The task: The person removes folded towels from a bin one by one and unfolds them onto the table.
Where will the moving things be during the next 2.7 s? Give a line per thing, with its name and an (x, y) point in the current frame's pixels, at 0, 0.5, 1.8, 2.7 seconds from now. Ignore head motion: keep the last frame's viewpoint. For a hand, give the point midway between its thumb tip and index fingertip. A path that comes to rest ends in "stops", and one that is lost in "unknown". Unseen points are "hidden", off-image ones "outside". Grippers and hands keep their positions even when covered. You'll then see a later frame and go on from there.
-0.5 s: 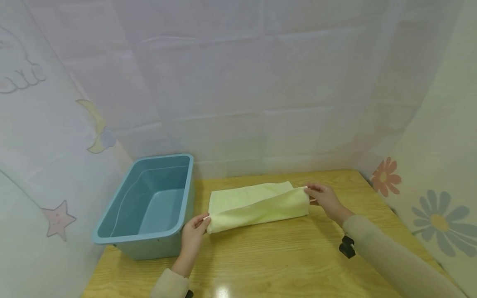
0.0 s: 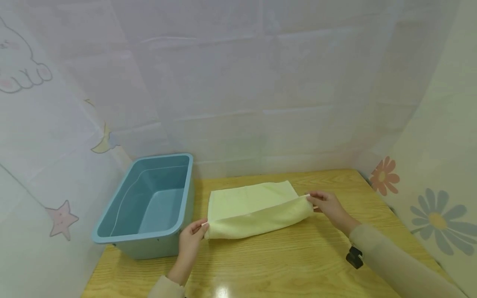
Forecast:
pale yellow towel: (258, 212) (259, 214) (260, 225) (261, 231)
left hand: (212, 222) (215, 230) (223, 271) (222, 287)
right hand: (312, 195) (317, 205) (327, 250) (331, 267)

